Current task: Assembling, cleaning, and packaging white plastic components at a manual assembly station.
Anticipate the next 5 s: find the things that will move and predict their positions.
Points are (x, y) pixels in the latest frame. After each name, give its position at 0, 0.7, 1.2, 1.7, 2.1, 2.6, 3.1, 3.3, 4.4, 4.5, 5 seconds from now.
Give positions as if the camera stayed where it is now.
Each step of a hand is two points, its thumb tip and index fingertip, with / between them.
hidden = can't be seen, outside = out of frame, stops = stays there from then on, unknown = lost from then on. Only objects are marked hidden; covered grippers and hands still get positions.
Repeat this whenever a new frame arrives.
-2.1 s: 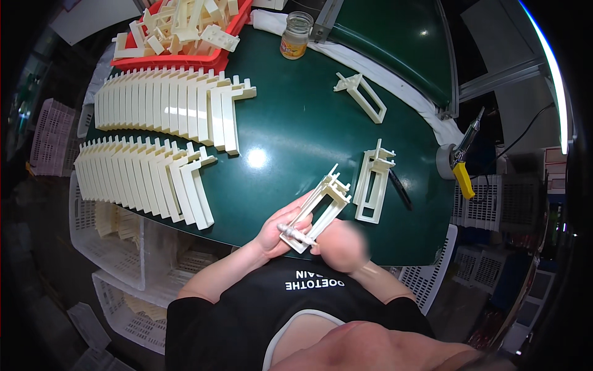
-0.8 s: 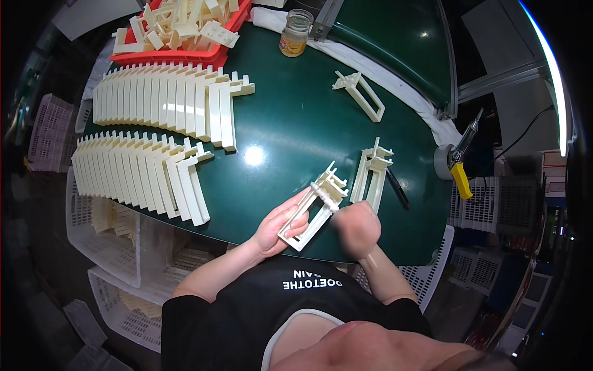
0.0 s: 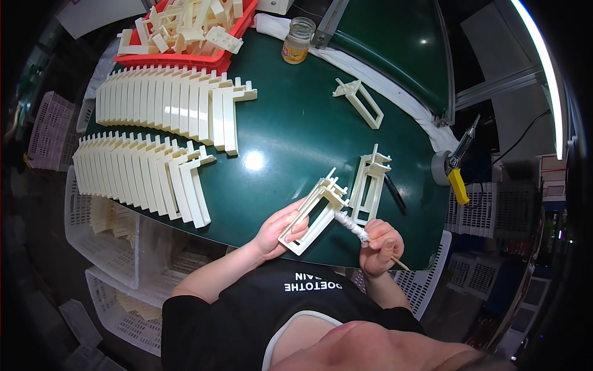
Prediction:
cloth-tipped wooden swab stick: (367, 238) (357, 227) (361, 242) (384, 210) (374, 210) (364, 226) (363, 228) (369, 230) (469, 189) (467, 186) (466, 182)
nested white plastic frames: (314, 214) (317, 217) (317, 219) (309, 180) (311, 181) (309, 195) (315, 200) (316, 200) (320, 214) (317, 214) (287, 219)
nested white plastic frames: (369, 186) (369, 186) (369, 186) (369, 186) (373, 185) (335, 202) (337, 205) (347, 209) hidden hidden hidden
left hand: (297, 211)/(315, 198) (298, 213)/(315, 211) (299, 217)/(314, 217) (311, 207)/(299, 176) (315, 210)/(291, 168) (312, 218)/(285, 177) (310, 218)/(291, 179) (304, 215)/(294, 186) (314, 244)/(339, 218) (311, 245)/(337, 218) (280, 252)/(308, 219)
right hand: (389, 244)/(372, 248) (394, 245)/(377, 248) (384, 251)/(369, 250) (350, 227)/(367, 209) (358, 221)/(364, 215) (342, 242)/(346, 236) (345, 243)/(346, 239) (348, 245)/(350, 241) (458, 183)/(469, 176) (455, 183)/(465, 178) (454, 178)/(462, 176)

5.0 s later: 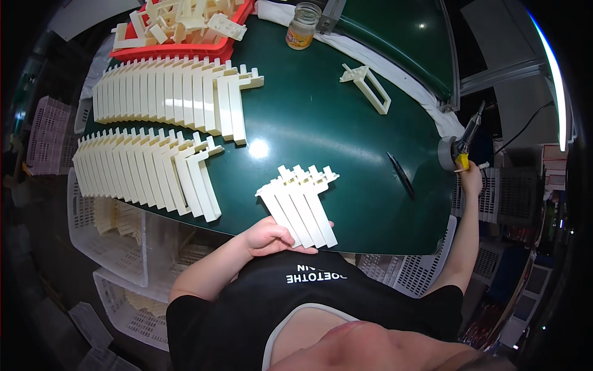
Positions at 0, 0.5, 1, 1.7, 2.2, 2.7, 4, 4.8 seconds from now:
cloth-tipped wooden swab stick: (471, 168) (504, 161) (478, 124) (467, 118) (461, 113) (461, 113) (456, 101) (456, 98)
chrome heat gun with yellow handle: (462, 147) (487, 136) (436, 121) (423, 121) (416, 119) (415, 119) (405, 108) (405, 102)
nested white plastic frames: (298, 208) (305, 219) (317, 226) (320, 227) stops
left hand: (293, 242)/(320, 207) (291, 253)/(323, 224) (295, 256)/(328, 234) unknown
right hand: (459, 163)/(467, 161) (485, 146)/(494, 143) (454, 131)/(465, 116) (444, 132)/(453, 111) (438, 130)/(448, 108) (437, 129)/(447, 110) (432, 120)/(440, 97) (432, 114)/(440, 92)

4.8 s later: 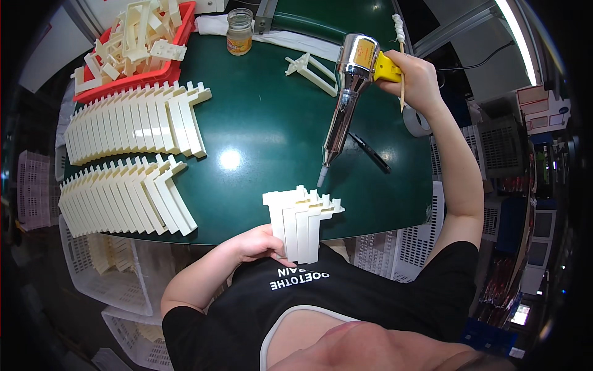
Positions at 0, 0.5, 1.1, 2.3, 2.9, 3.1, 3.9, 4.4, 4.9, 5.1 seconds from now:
cloth-tipped wooden swab stick: (402, 59) (396, 57) (391, 55) (380, 45) (377, 43) (382, 44) (381, 43) (392, 43) (495, 101) (513, 133)
chrome heat gun with yellow handle: (353, 78) (345, 78) (341, 77) (331, 69) (328, 68) (335, 70) (332, 73) (345, 69) (462, 87) (484, 113)
nested white plastic frames: (299, 223) (300, 223) (300, 222) (302, 221) (303, 221) (303, 221) (304, 222) (303, 222) (304, 219) (311, 217)
left hand: (279, 255)/(306, 234) (280, 254)/(306, 235) (282, 253)/(306, 235) (283, 251)/(306, 238) (284, 253)/(307, 240) (281, 252)/(305, 238) (283, 253)/(308, 238) (281, 255)/(307, 239) (287, 249)/(310, 234) (294, 247)/(317, 231)
right hand: (382, 81)/(384, 58) (375, 81)/(377, 57) (371, 79)/(373, 54) (360, 70)/(363, 46) (357, 69)/(359, 45) (362, 70)/(364, 46) (364, 71)/(363, 47) (372, 69)/(376, 47) (476, 101)/(487, 95) (488, 128)/(497, 128)

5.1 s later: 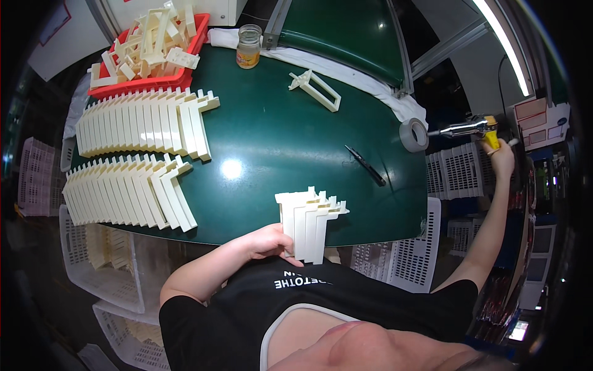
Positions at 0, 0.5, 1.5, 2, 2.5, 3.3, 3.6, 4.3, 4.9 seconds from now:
cloth-tipped wooden swab stick: (506, 146) (471, 159) (338, 201) (435, 162) (359, 196) (318, 138) (222, 151) (216, 138) (220, 148)
chrome heat gun with yellow handle: (477, 128) (425, 132) stops
nested white plastic frames: (307, 224) (309, 217) (289, 191) (288, 192) (293, 189) (270, 121) stops
stack of white plastic frames: (189, 124) (189, 124) (189, 124) (189, 124) (189, 124) (189, 124) (189, 124) (197, 126) (201, 111)
left hand: (289, 252)/(312, 238) (293, 247)/(315, 226) (293, 210)/(302, 194) (269, 217)/(278, 202) (266, 218)/(246, 187) (250, 159)/(241, 134) (160, 140)/(162, 132) (177, 118)/(170, 123) (181, 108)/(168, 113)
right hand: (481, 142)/(490, 142) (425, 143)/(428, 154) (322, 214)/(321, 200) (420, 156)/(425, 148) (339, 213)/(342, 189) (283, 151)/(291, 126) (206, 169)/(207, 135) (200, 149)/(208, 120) (205, 152)/(215, 115)

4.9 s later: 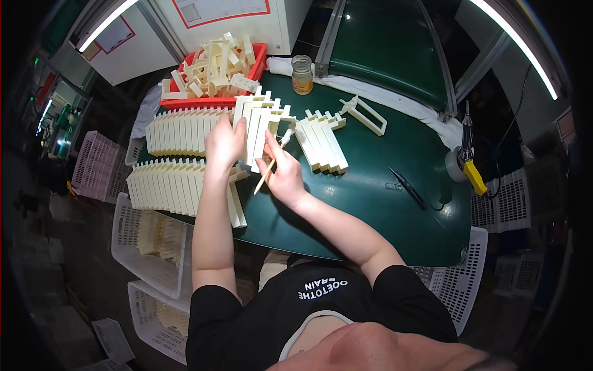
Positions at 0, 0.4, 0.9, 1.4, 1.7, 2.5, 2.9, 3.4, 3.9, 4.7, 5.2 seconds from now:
cloth-tipped wooden swab stick: (273, 160) (366, 234) (366, 235) (310, 226) (331, 216) (360, 210) (355, 215) (356, 217) (359, 218) (342, 237) (344, 235)
stack of white plastic frames: (258, 128) (331, 211) (333, 214) (299, 196) (290, 205) (288, 207) (288, 207) (292, 207) (293, 209) (299, 209) (305, 206)
left hand: (242, 125)/(231, 128) (317, 218)/(305, 208) (319, 222)/(300, 193) (298, 207)/(297, 189) (296, 206)/(296, 192) (286, 208)/(296, 195) (285, 209)/(299, 196) (287, 202)/(304, 194) (293, 206)/(295, 194) (299, 210)/(287, 191) (299, 217)/(281, 193)
right hand: (260, 163)/(269, 133) (348, 237)/(349, 212) (343, 257)/(352, 227) (312, 239)/(299, 228) (313, 253)/(308, 225) (372, 208)/(361, 213) (369, 211)/(357, 219) (371, 209)/(358, 219) (375, 210)/(362, 221) (319, 229)/(326, 241) (341, 246)/(335, 239)

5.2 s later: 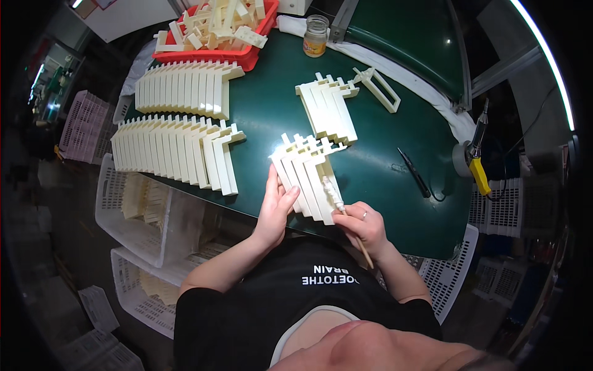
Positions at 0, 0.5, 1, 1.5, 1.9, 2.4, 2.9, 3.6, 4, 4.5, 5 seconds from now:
cloth-tipped wooden swab stick: (345, 215) (366, 217) (363, 218) (370, 223) (370, 216) (374, 215) (394, 220) (374, 143) (372, 145) (377, 159) (397, 197)
nested white plastic frames: (327, 109) (327, 109) (327, 109) (327, 109) (327, 109) (327, 109) (327, 109) (327, 109) (327, 109) (331, 125) (341, 168)
stack of white plastic frames: (306, 178) (315, 194) (329, 194) (335, 193) (330, 189) (330, 189) (296, 166) (283, 98) (277, 68) (298, 118) (295, 156)
left hand: (299, 191)/(280, 161) (286, 207)/(285, 188) (317, 213)/(332, 195) unknown
right hand: (340, 226)/(335, 218) (351, 231)/(352, 216) (354, 228)/(355, 211) (361, 223)/(361, 208) (356, 222)/(361, 205) (341, 234)/(364, 212) (369, 223)/(387, 221) (354, 146)/(371, 143) (351, 148)/(368, 145) (360, 166)/(376, 161) (367, 213)/(391, 196)

